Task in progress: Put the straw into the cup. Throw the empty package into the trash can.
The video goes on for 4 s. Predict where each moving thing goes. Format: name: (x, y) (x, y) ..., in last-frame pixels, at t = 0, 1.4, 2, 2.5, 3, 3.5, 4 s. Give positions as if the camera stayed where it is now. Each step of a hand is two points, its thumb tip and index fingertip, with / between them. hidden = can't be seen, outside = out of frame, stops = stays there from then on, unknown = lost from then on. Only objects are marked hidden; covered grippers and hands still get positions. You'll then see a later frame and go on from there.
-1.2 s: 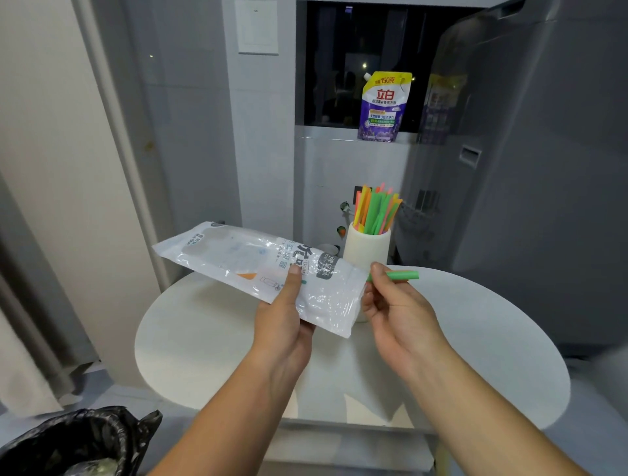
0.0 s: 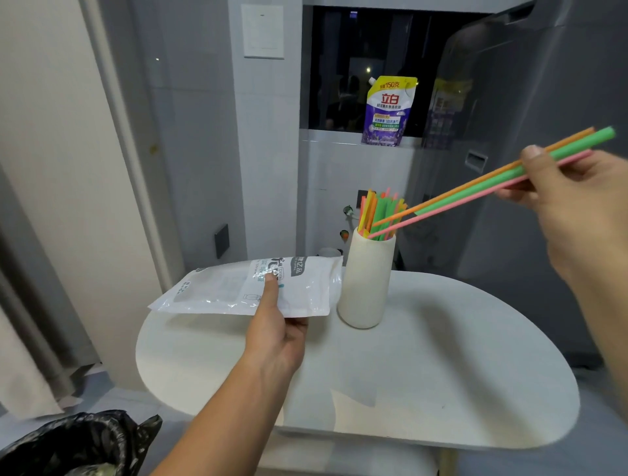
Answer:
white translucent plastic straw package: (257, 288) (263, 290) (266, 292) (267, 292) (275, 284) (265, 292) (119, 429)
bunch of green, orange and pink straws: (494, 183) (410, 168) (392, 199) (381, 217) hidden hidden hidden
left hand: (278, 271)/(283, 270) (289, 276)/(289, 276) (292, 277)/(292, 278) (293, 277)/(292, 277) (301, 277)/(301, 272) (287, 283)/(297, 276) (126, 423)/(173, 405)
right hand: (535, 140)/(532, 153) (408, 130)/(414, 128) (384, 182)/(393, 187) (374, 193)/(381, 167) (365, 204)/(373, 185) (365, 251)/(363, 266) (219, 416)/(202, 424)

